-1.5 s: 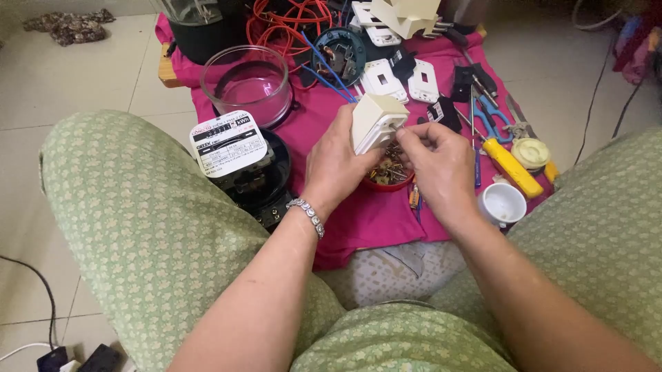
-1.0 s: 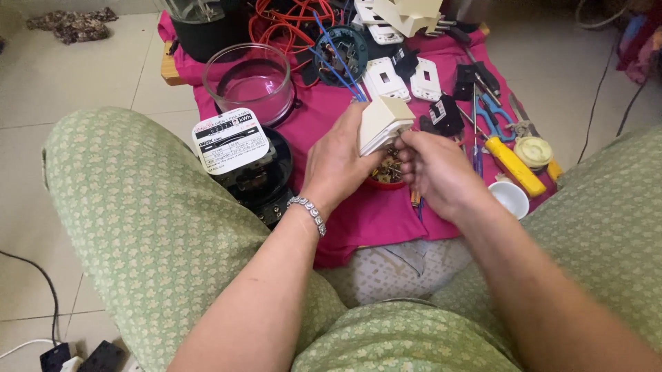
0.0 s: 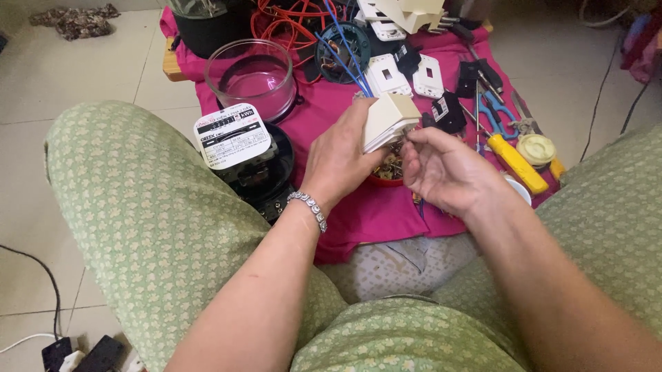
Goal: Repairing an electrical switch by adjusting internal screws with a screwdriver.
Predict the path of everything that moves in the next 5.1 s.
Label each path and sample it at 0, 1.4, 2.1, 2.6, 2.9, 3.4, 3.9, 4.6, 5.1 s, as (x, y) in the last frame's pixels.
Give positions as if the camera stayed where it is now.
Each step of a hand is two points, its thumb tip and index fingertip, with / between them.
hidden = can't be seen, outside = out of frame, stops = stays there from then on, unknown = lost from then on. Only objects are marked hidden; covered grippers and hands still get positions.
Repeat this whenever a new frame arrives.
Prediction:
right hand: (411, 134)/(411, 137) (407, 141)/(408, 144) (409, 138)/(407, 146) (402, 147)/(405, 147) (409, 133)/(399, 143) (411, 130)/(399, 143) (408, 127)/(402, 140) (406, 129)/(404, 146) (413, 122)/(399, 137)

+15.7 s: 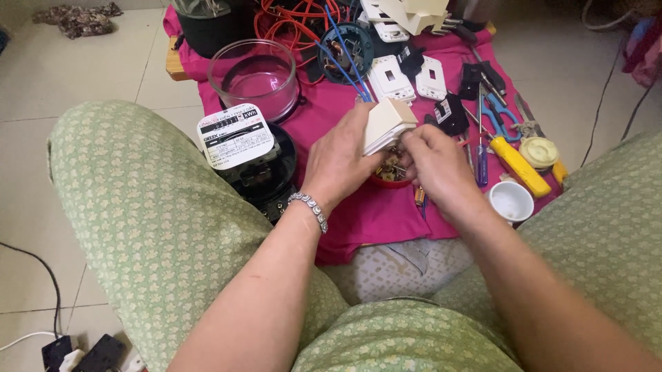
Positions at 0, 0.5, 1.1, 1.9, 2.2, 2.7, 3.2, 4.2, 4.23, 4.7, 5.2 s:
cream switch and socket box with blue wires: (388, 125) (388, 124) (388, 125) (385, 121) (391, 113) (365, 100) (367, 92) (387, 132) (386, 133) (383, 147) (367, 112)
left hand: (377, 152)/(377, 114) (377, 153)/(378, 112) (377, 152)/(377, 111) (378, 148)/(375, 107) (392, 147)/(376, 97) (388, 118)/(352, 76) (378, 112)/(358, 73) (396, 163)/(391, 97) (396, 165)/(393, 100) (394, 179)/(393, 120) (388, 128)/(353, 85)
right hand: (407, 135)/(402, 149) (408, 135)/(397, 147) (409, 133)/(399, 145) (416, 128)/(398, 145) (403, 130)/(390, 147) (388, 130)/(368, 143) (389, 144)/(379, 123) (406, 163)/(406, 120) (407, 165)/(406, 121) (404, 178)/(402, 129) (369, 159)/(375, 122)

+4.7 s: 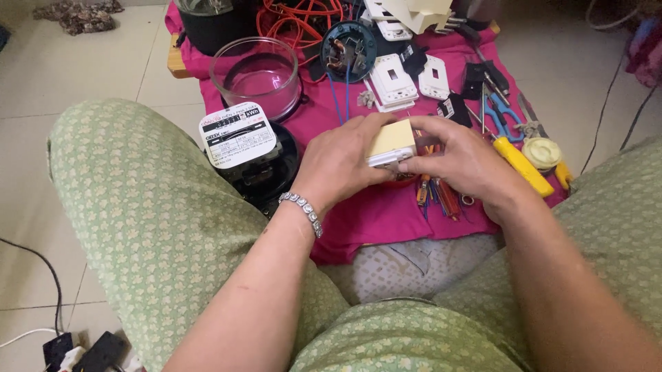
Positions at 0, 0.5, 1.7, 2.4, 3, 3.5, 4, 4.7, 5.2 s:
cream switch and socket box with blue wires: (385, 145) (369, 109) (364, 109) (364, 110) (366, 110) (366, 110) (366, 109) (367, 109) (372, 115)
left hand: (396, 177)/(396, 118) (391, 125)/(355, 83) (335, 82)/(349, 75) (333, 84)/(345, 76) (352, 91)/(348, 77) (364, 97)/(351, 76) (364, 95)/(350, 77) (368, 95)/(351, 75) (377, 102)/(359, 78)
right hand: (406, 177)/(404, 127) (371, 157)/(377, 120) (376, 140)/(386, 112) (377, 141)/(388, 112) (378, 142)/(387, 115) (379, 141)/(386, 115) (380, 142)/(386, 115) (378, 142)/(384, 117) (381, 133)/(398, 99)

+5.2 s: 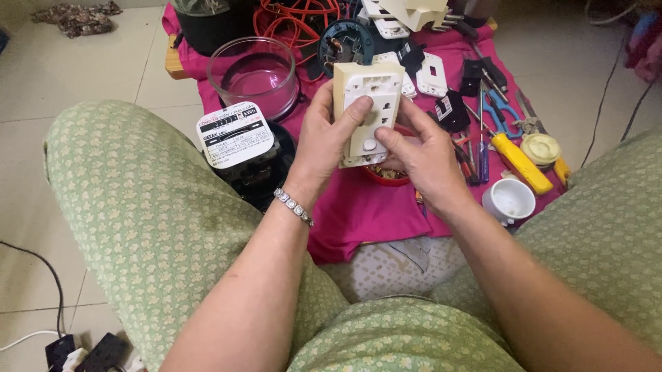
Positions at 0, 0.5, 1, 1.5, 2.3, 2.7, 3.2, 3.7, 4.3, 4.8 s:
left hand: (372, 101)/(355, 77) (384, 108)/(362, 77) (354, 91)/(358, 78) (358, 95)/(362, 78) (353, 94)/(347, 69) (371, 112)/(347, 53) (370, 111)/(352, 63) (373, 112)/(353, 64) (376, 120)/(353, 66) (374, 120)/(353, 64)
right hand: (377, 132)/(394, 97) (384, 131)/(398, 102) (384, 129)/(396, 103) (385, 130)/(396, 103) (380, 130)/(392, 105) (386, 132)/(387, 106) (385, 134)/(386, 110) (386, 133)/(387, 108) stops

